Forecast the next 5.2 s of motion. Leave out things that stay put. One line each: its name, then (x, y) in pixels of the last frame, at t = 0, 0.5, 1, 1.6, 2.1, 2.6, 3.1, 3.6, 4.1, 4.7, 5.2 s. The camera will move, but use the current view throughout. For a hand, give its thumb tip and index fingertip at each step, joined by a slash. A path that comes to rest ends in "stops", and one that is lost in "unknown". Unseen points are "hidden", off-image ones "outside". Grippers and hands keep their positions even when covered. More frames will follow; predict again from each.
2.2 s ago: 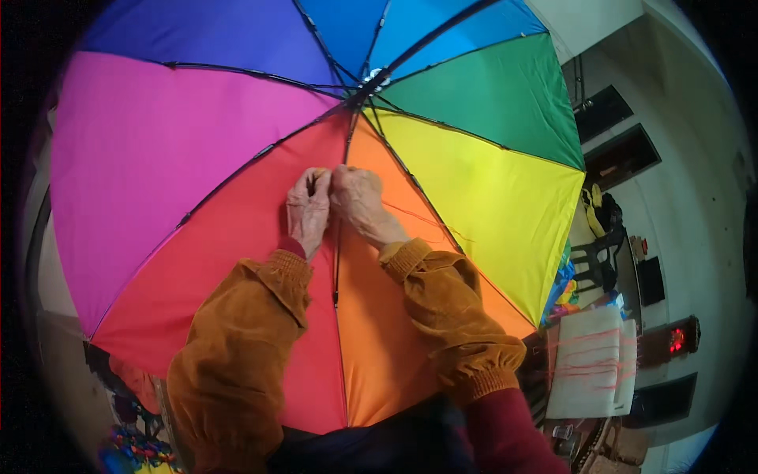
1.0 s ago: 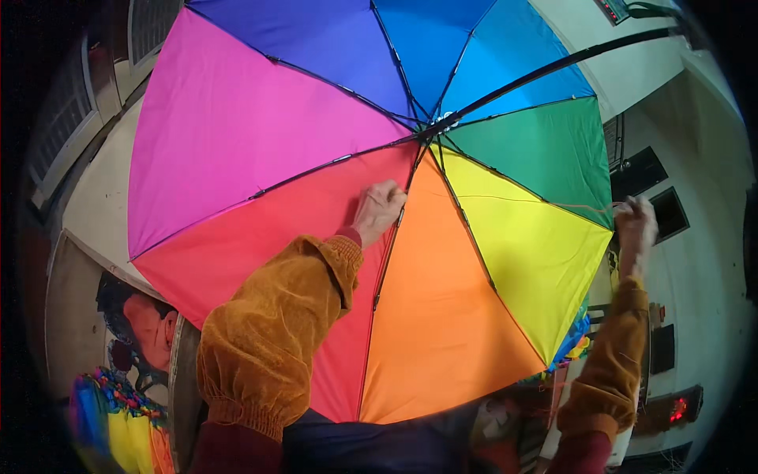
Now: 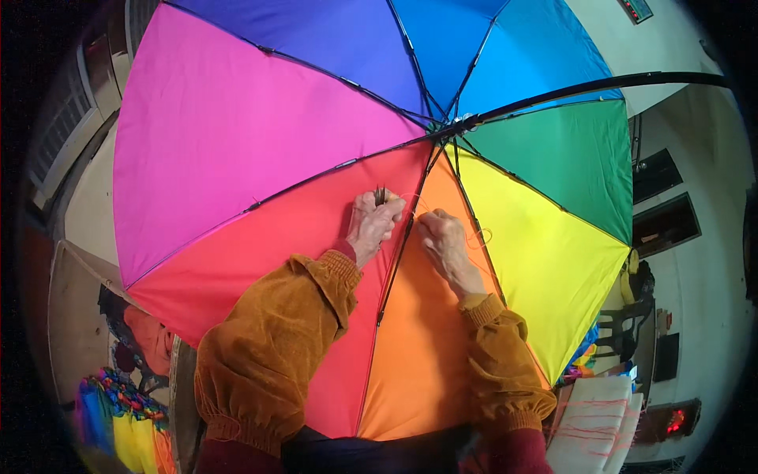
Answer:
small thread snips: (379, 198) (390, 204) hidden hidden hidden hidden (393, 196) (389, 197) (391, 199) (405, 204) (392, 194)
needle with red thread: (416, 219) (414, 215) (415, 207) (628, 228) (629, 243) (680, 227) (457, 218) (415, 215) (414, 216) (614, 208) (613, 217)
right hand: (425, 230)/(428, 227) (419, 224)/(418, 215) (424, 204)/(424, 206) (648, 213)/(647, 232) (654, 223)/(654, 244) (683, 227)/(686, 242) (466, 216)/(462, 219) (423, 223)/(422, 226) (422, 221)/(420, 223) (638, 206)/(634, 201) (635, 208)/(628, 203)

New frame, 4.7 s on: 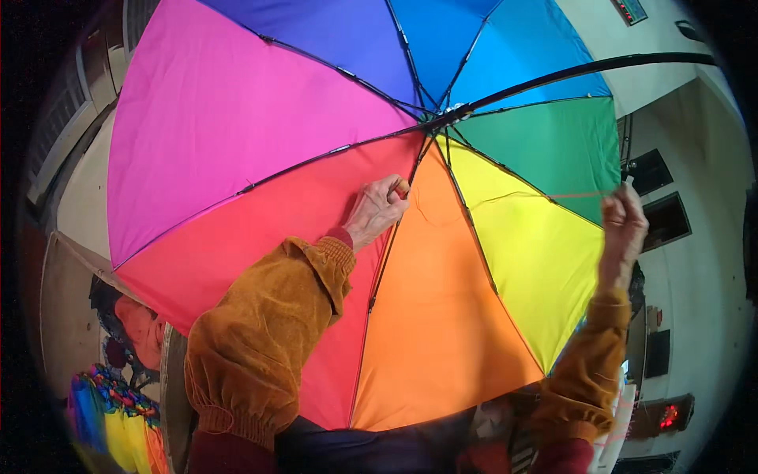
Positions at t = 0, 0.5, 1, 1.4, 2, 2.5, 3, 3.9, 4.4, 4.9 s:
small thread snips: (400, 192) (387, 183) (384, 180) (389, 186) (388, 189) (383, 186) (389, 190) (402, 198) (393, 193) (385, 282)
needle with red thread: (606, 196) (606, 206) (410, 205) (411, 204) (407, 198) (611, 176) hidden hidden hidden (594, 279)
left hand: (409, 195)/(405, 198) (398, 190)/(393, 197) (402, 193)/(394, 201) (406, 199)/(397, 206) (390, 190)/(394, 198) (401, 198)/(395, 202) (403, 196)/(396, 197) (402, 206)/(394, 206) (393, 201)/(388, 207) (386, 293)/(374, 289)
right hand: (630, 193)/(626, 189) (627, 196)/(620, 192) (418, 212)/(414, 212) (417, 211)/(412, 208) (414, 205)/(406, 196) (632, 170)/(628, 174) unknown

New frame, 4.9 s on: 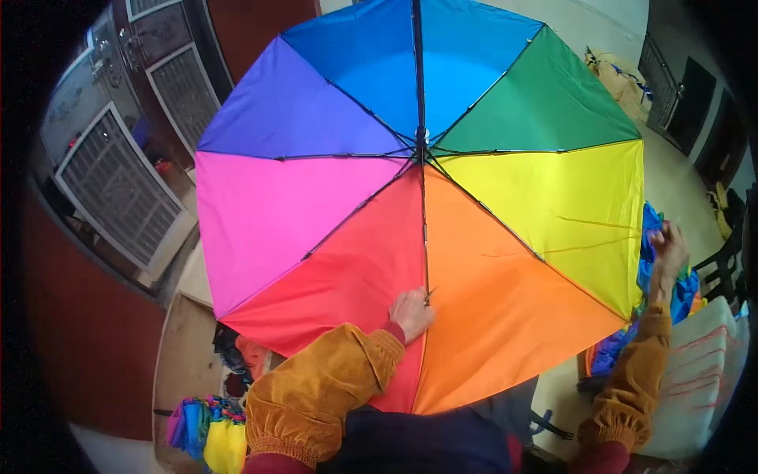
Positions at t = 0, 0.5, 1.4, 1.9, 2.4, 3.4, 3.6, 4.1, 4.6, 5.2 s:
small thread snips: (428, 296) (430, 299) (403, 294) (395, 291) stops
needle with red thread: (649, 233) (630, 263) (550, 252) (428, 294) (422, 304) (414, 288) (420, 284) (414, 293) stops
left hand: (430, 306)/(419, 304) (424, 305)/(415, 302) (419, 299)/(417, 305) (413, 296)/(413, 299) (410, 294)/(412, 298) (409, 288)/(409, 297) (400, 285)/(408, 295) (407, 286)/(414, 299) (407, 287)/(408, 295) (407, 287)/(409, 292)
right hand: (672, 221)/(668, 222) (653, 253)/(648, 250) (550, 244)/(546, 249) (428, 289)/(433, 296) (434, 313)/(435, 309) (416, 285)/(426, 292) stops

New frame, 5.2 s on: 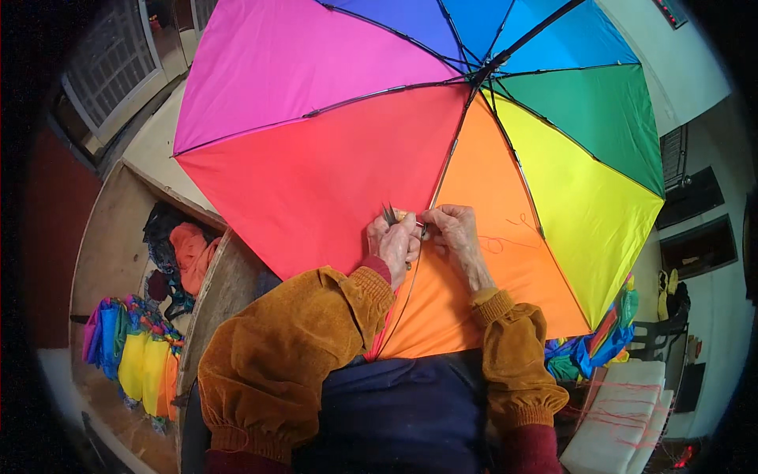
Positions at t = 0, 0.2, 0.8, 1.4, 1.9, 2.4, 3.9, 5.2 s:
small thread snips: (390, 217) (389, 218) (390, 216) (396, 217) (389, 210) (395, 211) (377, 205) (381, 209)
needle with red thread: (420, 222) (420, 221) (420, 221) (422, 221) (422, 228) (458, 229) (415, 227) (412, 216)
left hand: (412, 213)/(412, 220) (411, 213)/(412, 221) (412, 211)/(412, 220) (416, 212)/(415, 222) (415, 214)/(413, 222) (416, 223)/(414, 229) (400, 213)/(398, 220) (399, 207)/(395, 215)
right hand: (429, 214)/(429, 225) (429, 214)/(428, 224) (429, 214)/(428, 224) (429, 215)/(430, 223) (429, 227)/(428, 229) (459, 233)/(457, 228) (419, 243)/(426, 240) (423, 206)/(420, 222)

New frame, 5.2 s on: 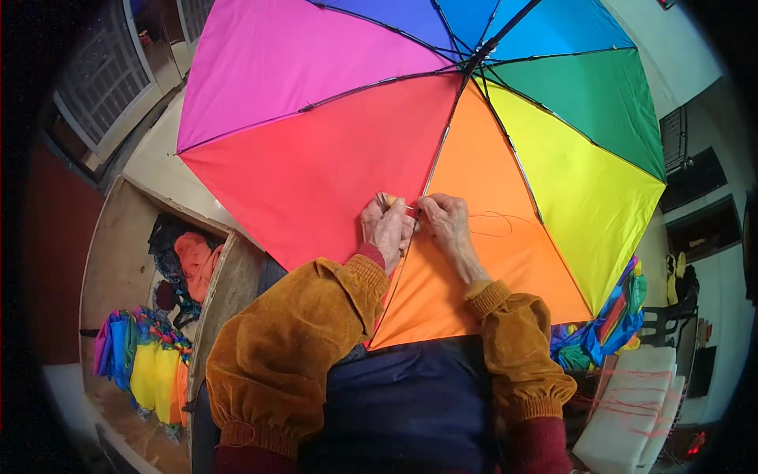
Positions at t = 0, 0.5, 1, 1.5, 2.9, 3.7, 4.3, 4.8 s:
small thread snips: (383, 203) (388, 202) (388, 202) (387, 203) (397, 204) (381, 199) (397, 199) (409, 203)
needle with red thread: (413, 207) (420, 209) (418, 212) (415, 208) (590, 221) (417, 225) (419, 210) (428, 199)
left hand: (400, 199)/(397, 208) (411, 205)/(410, 212) (409, 203)/(408, 211) (405, 199)/(403, 208) (411, 216)/(404, 217) (406, 206)/(403, 213) (405, 197)/(403, 204) (411, 195)/(409, 211)
right hand: (424, 197)/(421, 213) (426, 209)/(427, 220) (422, 208)/(422, 220) (422, 202)/(425, 217) (600, 216)/(610, 228) (430, 234)/(427, 231) (419, 210)/(426, 203) (438, 193)/(440, 193)

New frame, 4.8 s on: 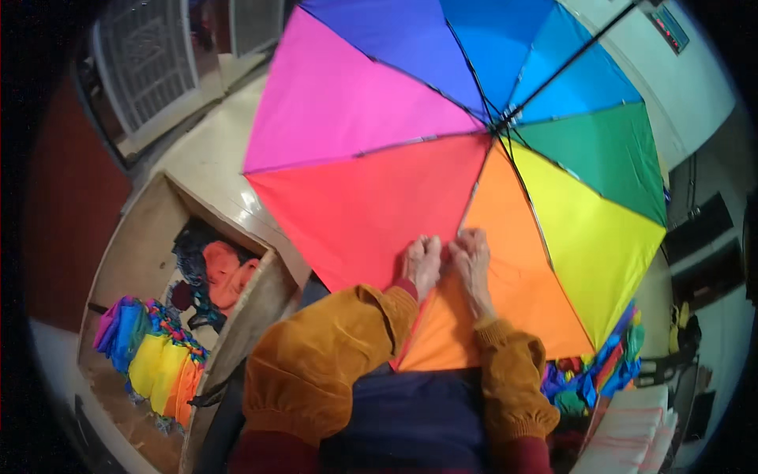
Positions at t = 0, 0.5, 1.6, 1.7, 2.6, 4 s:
small thread snips: (435, 246) (447, 251) (415, 230) (411, 228) (436, 250) (415, 229)
needle with red thread: (451, 244) (565, 212) (471, 231) (510, 221) (597, 261) (471, 237)
left hand: (437, 239)/(434, 253) (447, 254)/(443, 255) (430, 231)/(425, 236) (427, 227)/(422, 234) (431, 252)/(423, 251) (432, 231)/(426, 236)
right hand: (461, 240)/(462, 240) (580, 191)/(588, 209) (479, 225)/(479, 230) (524, 213)/(521, 217) (617, 241)/(615, 250) (479, 227)/(477, 232)

